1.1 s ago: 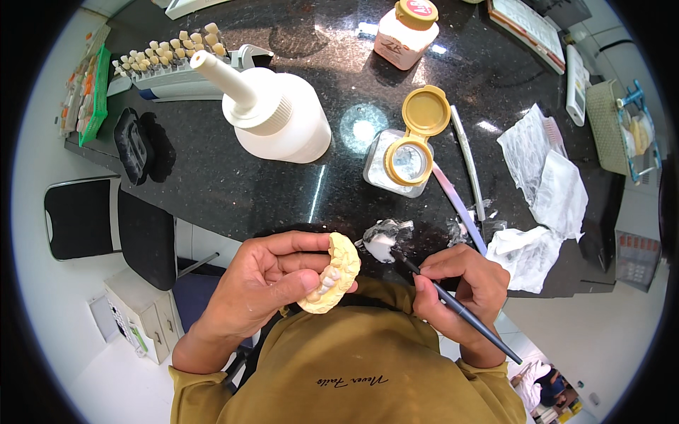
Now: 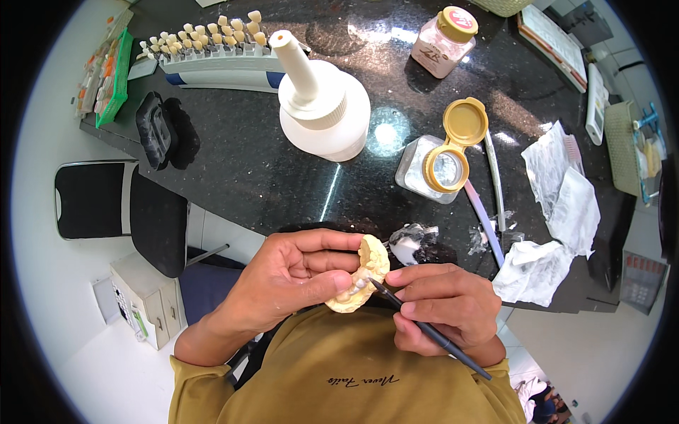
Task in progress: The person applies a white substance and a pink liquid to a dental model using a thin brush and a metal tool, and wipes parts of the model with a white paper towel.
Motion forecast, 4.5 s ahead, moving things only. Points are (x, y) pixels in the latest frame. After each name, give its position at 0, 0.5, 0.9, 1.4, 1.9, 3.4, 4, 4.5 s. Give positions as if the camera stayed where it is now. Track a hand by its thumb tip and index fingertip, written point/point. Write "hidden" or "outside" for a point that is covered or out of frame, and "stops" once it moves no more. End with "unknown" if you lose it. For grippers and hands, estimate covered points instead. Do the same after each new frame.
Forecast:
thin black brush: (430, 330) (429, 329) (428, 329) (428, 329) (428, 328) (426, 329) (426, 329) (476, 313)

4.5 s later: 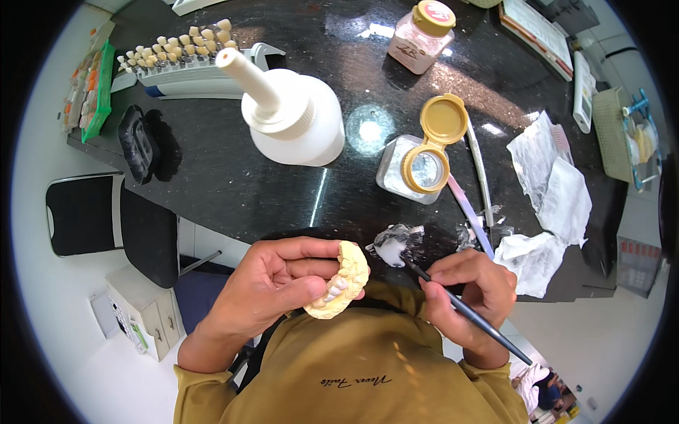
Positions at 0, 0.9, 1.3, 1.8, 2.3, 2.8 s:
thin black brush: (467, 311) (465, 311) (432, 334) (416, 333) stops
right hand: (424, 287)/(440, 280) (423, 281)/(434, 278) (385, 328)/(407, 309) (370, 318)/(386, 306) stops

